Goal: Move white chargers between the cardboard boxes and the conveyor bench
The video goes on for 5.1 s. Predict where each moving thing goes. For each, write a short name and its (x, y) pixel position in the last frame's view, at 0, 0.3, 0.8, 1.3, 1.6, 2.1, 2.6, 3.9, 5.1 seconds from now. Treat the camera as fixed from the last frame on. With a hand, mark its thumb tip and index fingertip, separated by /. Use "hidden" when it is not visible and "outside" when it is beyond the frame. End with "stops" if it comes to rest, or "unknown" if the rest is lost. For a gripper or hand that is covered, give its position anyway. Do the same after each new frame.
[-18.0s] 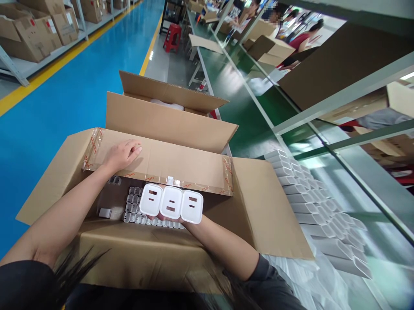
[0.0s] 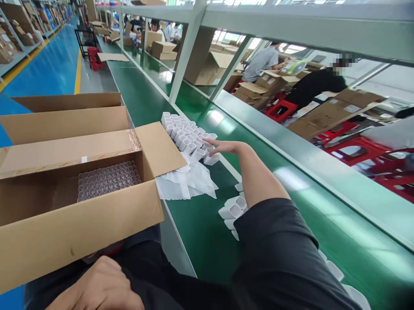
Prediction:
bunch of four white chargers: (211, 158) (211, 158) (211, 158) (211, 158) (211, 159) (217, 163) (217, 165) stops
left hand: outside (115, 267)/(120, 259) (123, 247)/(127, 245) (124, 244)/(127, 240) (123, 242)/(127, 239) (123, 241)/(127, 239) (122, 241)/(125, 238) (121, 239)/(125, 235) (122, 238)/(125, 235)
right hand: (209, 155)/(203, 139) (217, 160)/(202, 141) (214, 163)/(202, 139) (213, 161)/(204, 143) (212, 161)/(207, 153) (216, 166)/(216, 161) (218, 170)/(221, 162) (227, 153)/(219, 152) (221, 164)/(217, 151)

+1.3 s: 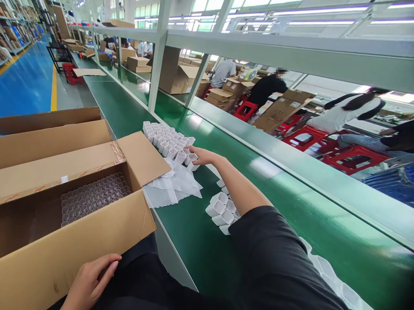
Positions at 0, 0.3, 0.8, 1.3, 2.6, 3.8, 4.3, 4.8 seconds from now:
bunch of four white chargers: (191, 161) (192, 162) (197, 165) (198, 166) (197, 167) (198, 168) (199, 168) (132, 173)
left hand: (115, 265)/(120, 261) (115, 264)/(119, 260) (115, 263)/(119, 259) (113, 263)/(118, 258) (113, 260)/(117, 255) (113, 259)/(117, 255) (113, 259)/(117, 255) outside/(4, 242)
right hand: (194, 163)/(184, 148) (193, 163)/(188, 157) (197, 168)/(197, 163) (199, 171)/(201, 163) (204, 154)/(198, 154) (201, 166)/(196, 154) (201, 168)/(195, 152) (131, 178)/(119, 157)

